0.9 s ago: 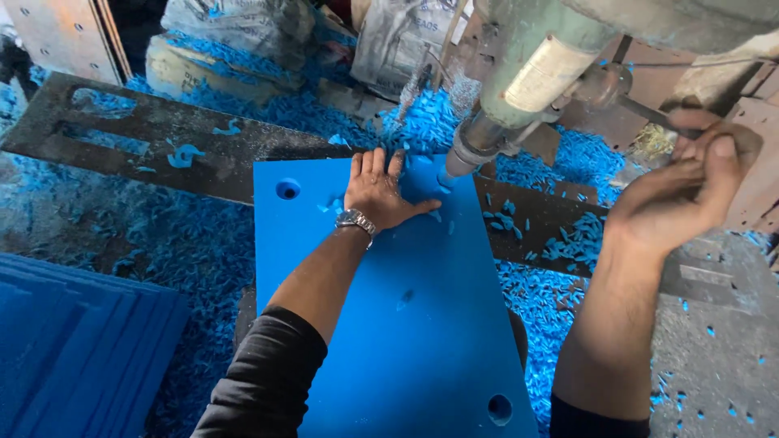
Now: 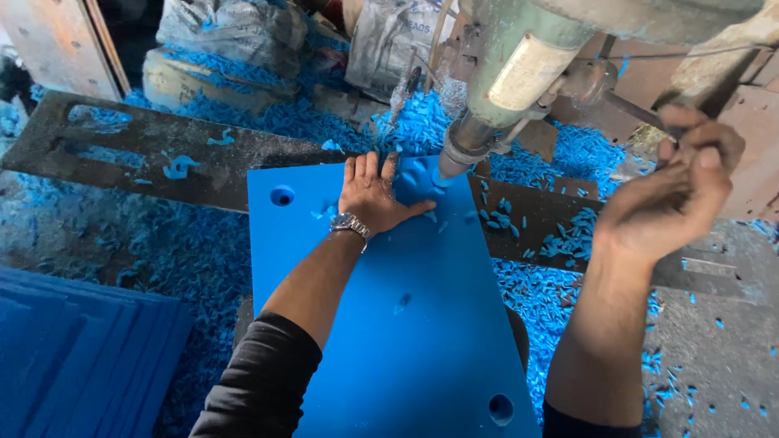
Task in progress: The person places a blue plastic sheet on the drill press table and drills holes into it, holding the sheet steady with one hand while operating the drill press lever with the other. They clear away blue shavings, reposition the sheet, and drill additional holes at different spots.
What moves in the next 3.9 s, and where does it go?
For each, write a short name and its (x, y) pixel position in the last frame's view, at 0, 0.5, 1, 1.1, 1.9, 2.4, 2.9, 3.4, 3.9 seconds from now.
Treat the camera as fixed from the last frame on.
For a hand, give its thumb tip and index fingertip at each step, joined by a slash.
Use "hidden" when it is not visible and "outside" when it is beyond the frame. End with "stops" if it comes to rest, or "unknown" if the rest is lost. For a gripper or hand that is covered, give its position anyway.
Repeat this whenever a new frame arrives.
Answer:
blue plastic sheet with corner holes: (389, 307) (383, 300) (386, 304) (383, 301) (388, 300) (388, 303) (390, 305) (388, 349) (382, 354)
metal drill press feed lever: (640, 113) (630, 108) (626, 118) (634, 112) (636, 115) (622, 64) (579, 128) stops
left hand: (430, 206)/(389, 147) (429, 206)/(389, 146) (429, 205)/(388, 146) (429, 205)/(388, 147) (431, 209)/(392, 150) (432, 210)/(391, 149) (434, 213)/(393, 151) (434, 252)/(397, 188) (435, 253)/(402, 195)
right hand: (702, 152)/(692, 145) (694, 154)/(676, 160) (721, 163)/(677, 169) (722, 160)/(675, 168) (692, 159)/(681, 158) (751, 29)/outside (591, 182)/(557, 208) (439, 235)/(445, 226) (519, 231)/(516, 234)

